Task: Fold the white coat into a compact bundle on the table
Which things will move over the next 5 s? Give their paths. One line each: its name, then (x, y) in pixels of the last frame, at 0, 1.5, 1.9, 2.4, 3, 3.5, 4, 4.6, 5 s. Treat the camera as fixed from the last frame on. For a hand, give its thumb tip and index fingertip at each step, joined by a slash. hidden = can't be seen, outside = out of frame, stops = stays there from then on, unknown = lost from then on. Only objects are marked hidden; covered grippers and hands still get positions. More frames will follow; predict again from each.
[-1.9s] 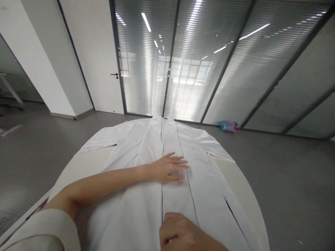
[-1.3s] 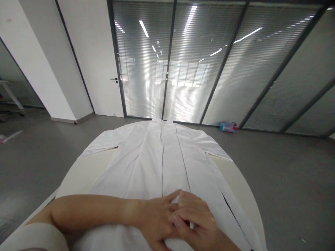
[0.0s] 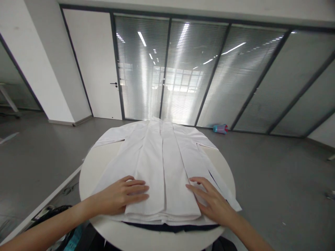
white coat: (165, 159) (163, 149) (162, 150) stops
right hand: (197, 197)/(184, 186) (180, 154)/(181, 162) (181, 162)/(181, 159) (184, 165)/(183, 157) (184, 166)/(183, 162) (163, 155)/(164, 149) (164, 160)/(167, 151) (164, 157)/(165, 149) (159, 165)/(161, 153)

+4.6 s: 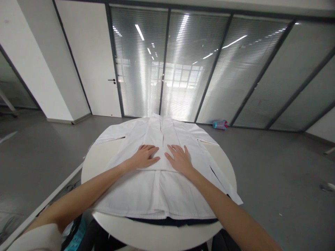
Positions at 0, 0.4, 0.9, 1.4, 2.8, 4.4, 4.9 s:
left hand: (159, 158)/(160, 149) (159, 160)/(159, 149) (161, 158)/(161, 149) (161, 157)/(162, 149) (150, 147)/(144, 147) unknown
right hand: (165, 154)/(167, 146) (161, 162)/(162, 150) (168, 158)/(168, 148) (172, 154)/(170, 149) (175, 147)/(180, 153) (167, 125)/(174, 122) (173, 115)/(169, 118)

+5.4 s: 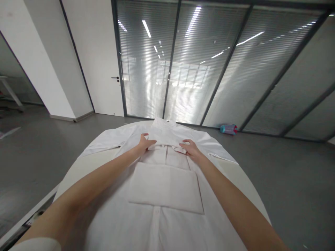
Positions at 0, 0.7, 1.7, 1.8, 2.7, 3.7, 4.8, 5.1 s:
left hand: (158, 140)/(149, 133) (156, 144)/(155, 135) (158, 141)/(157, 134) (162, 140)/(162, 135) (162, 153)/(165, 145) (168, 155)/(168, 145) stops
right hand: (179, 144)/(182, 141) (178, 146)/(177, 144) (178, 143)/(178, 143) (175, 137)/(173, 136) (173, 148)/(173, 144) (173, 152)/(172, 152) (170, 153)/(171, 154) (171, 155)/(168, 144)

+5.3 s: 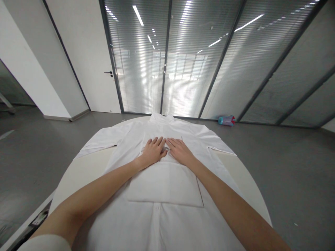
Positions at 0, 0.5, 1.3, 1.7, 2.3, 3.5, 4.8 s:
left hand: (166, 151)/(166, 140) (166, 151)/(166, 142) (159, 145)/(160, 137) (157, 137)/(157, 136) (155, 135)/(154, 131) unknown
right hand: (171, 149)/(165, 141) (168, 151)/(166, 141) (167, 150)/(166, 141) (173, 142)/(172, 135) (173, 138)/(171, 137) (175, 148)/(175, 143) (176, 149)/(175, 143)

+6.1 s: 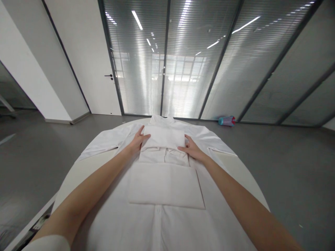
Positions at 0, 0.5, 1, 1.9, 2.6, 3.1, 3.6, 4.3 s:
left hand: (151, 137)/(149, 128) (150, 147)/(151, 134) (151, 150)/(153, 143) (150, 148)/(153, 143) (151, 150)/(153, 143) (151, 150)/(153, 144) (151, 150)/(153, 144) (149, 155)/(151, 150)
right hand: (177, 146)/(183, 135) (179, 147)/(178, 139) (178, 150)/(177, 143) (178, 150)/(177, 146) (177, 151)/(176, 150) (177, 151)/(176, 150) (178, 151)/(176, 148) (179, 156)/(180, 156)

